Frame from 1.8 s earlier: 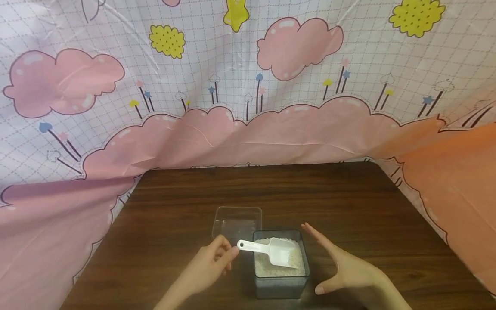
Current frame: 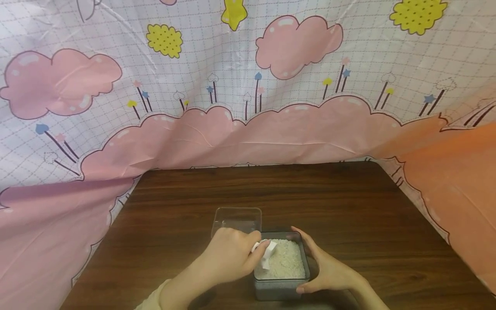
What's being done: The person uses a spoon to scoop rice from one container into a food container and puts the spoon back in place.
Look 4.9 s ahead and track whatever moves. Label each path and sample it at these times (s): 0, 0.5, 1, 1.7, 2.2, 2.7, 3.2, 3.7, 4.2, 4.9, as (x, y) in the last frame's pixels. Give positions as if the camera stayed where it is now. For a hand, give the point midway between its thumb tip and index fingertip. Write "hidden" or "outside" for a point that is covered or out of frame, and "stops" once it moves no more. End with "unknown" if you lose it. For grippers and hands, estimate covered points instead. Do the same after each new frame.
white plastic scoop: (266, 252) (267, 254) (267, 254) (262, 253) (261, 252) (258, 240) (231, 218) (219, 216) (227, 221) (237, 223)
left hand: (262, 245) (258, 247) (255, 247) (242, 248) (239, 248) (233, 237) (208, 223) (201, 218) (213, 217) (231, 216)

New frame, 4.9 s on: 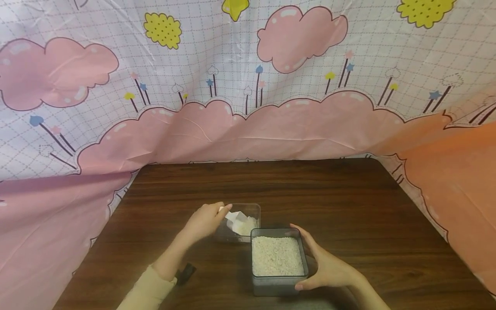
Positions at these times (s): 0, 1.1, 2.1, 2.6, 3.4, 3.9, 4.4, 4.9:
white plastic scoop: (236, 220) (238, 207) (252, 234) (258, 241) (263, 244) stops
left hand: (230, 213) (216, 200) (243, 225) (251, 231) (254, 235) (253, 234) (254, 232) (246, 232)

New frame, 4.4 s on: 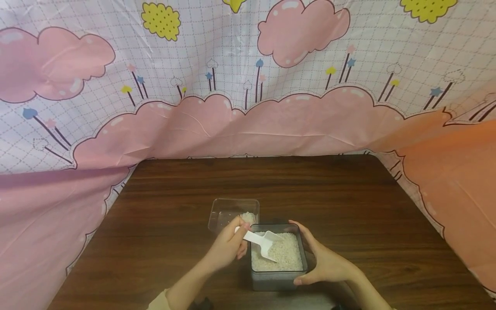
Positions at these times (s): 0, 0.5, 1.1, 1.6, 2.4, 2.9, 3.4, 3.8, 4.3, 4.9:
white plastic scoop: (262, 242) (262, 241) (262, 239) (259, 235) (240, 215) (223, 205) (221, 212) (224, 216) (226, 213) (224, 208)
left hand: (254, 228) (246, 228) (241, 228) (236, 226) (217, 210) (205, 204) (210, 207) (217, 206) (226, 206) (227, 203)

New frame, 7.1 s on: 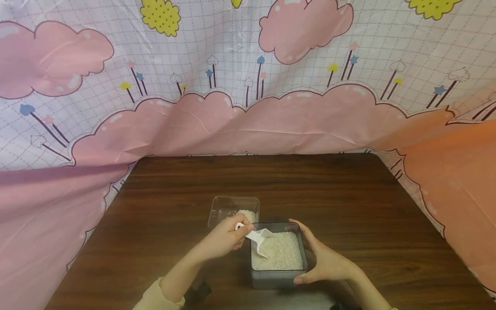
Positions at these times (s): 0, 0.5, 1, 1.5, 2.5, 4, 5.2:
white plastic scoop: (258, 239) (259, 237) (263, 241) (261, 237) (249, 224) (216, 213) (238, 218)
left hand: (257, 229) (252, 227) (249, 233) (244, 231) (229, 221) (208, 206) (236, 218)

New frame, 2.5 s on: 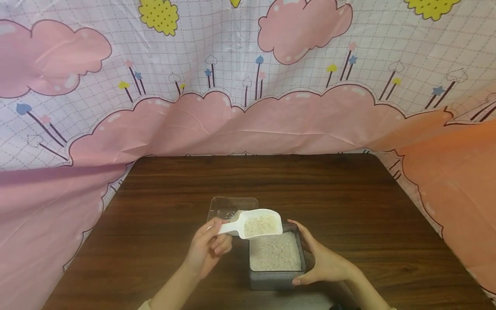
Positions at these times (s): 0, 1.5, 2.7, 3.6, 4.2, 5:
white plastic scoop: (247, 225) (214, 213) (236, 218) (261, 247) (258, 245) (258, 241)
left hand: (228, 222) (207, 206) (235, 218) (262, 245) (258, 238) (250, 230)

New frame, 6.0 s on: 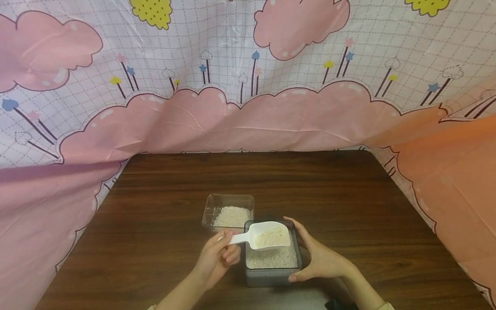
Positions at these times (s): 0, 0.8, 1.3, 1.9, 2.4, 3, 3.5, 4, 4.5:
white plastic scoop: (256, 237) (230, 208) (218, 205) (219, 211) (214, 213) (219, 205) (245, 222) (255, 242) (256, 246)
left hand: (240, 232) (212, 210) (205, 205) (212, 206) (215, 208) (216, 207) (236, 221) (252, 245) (255, 243)

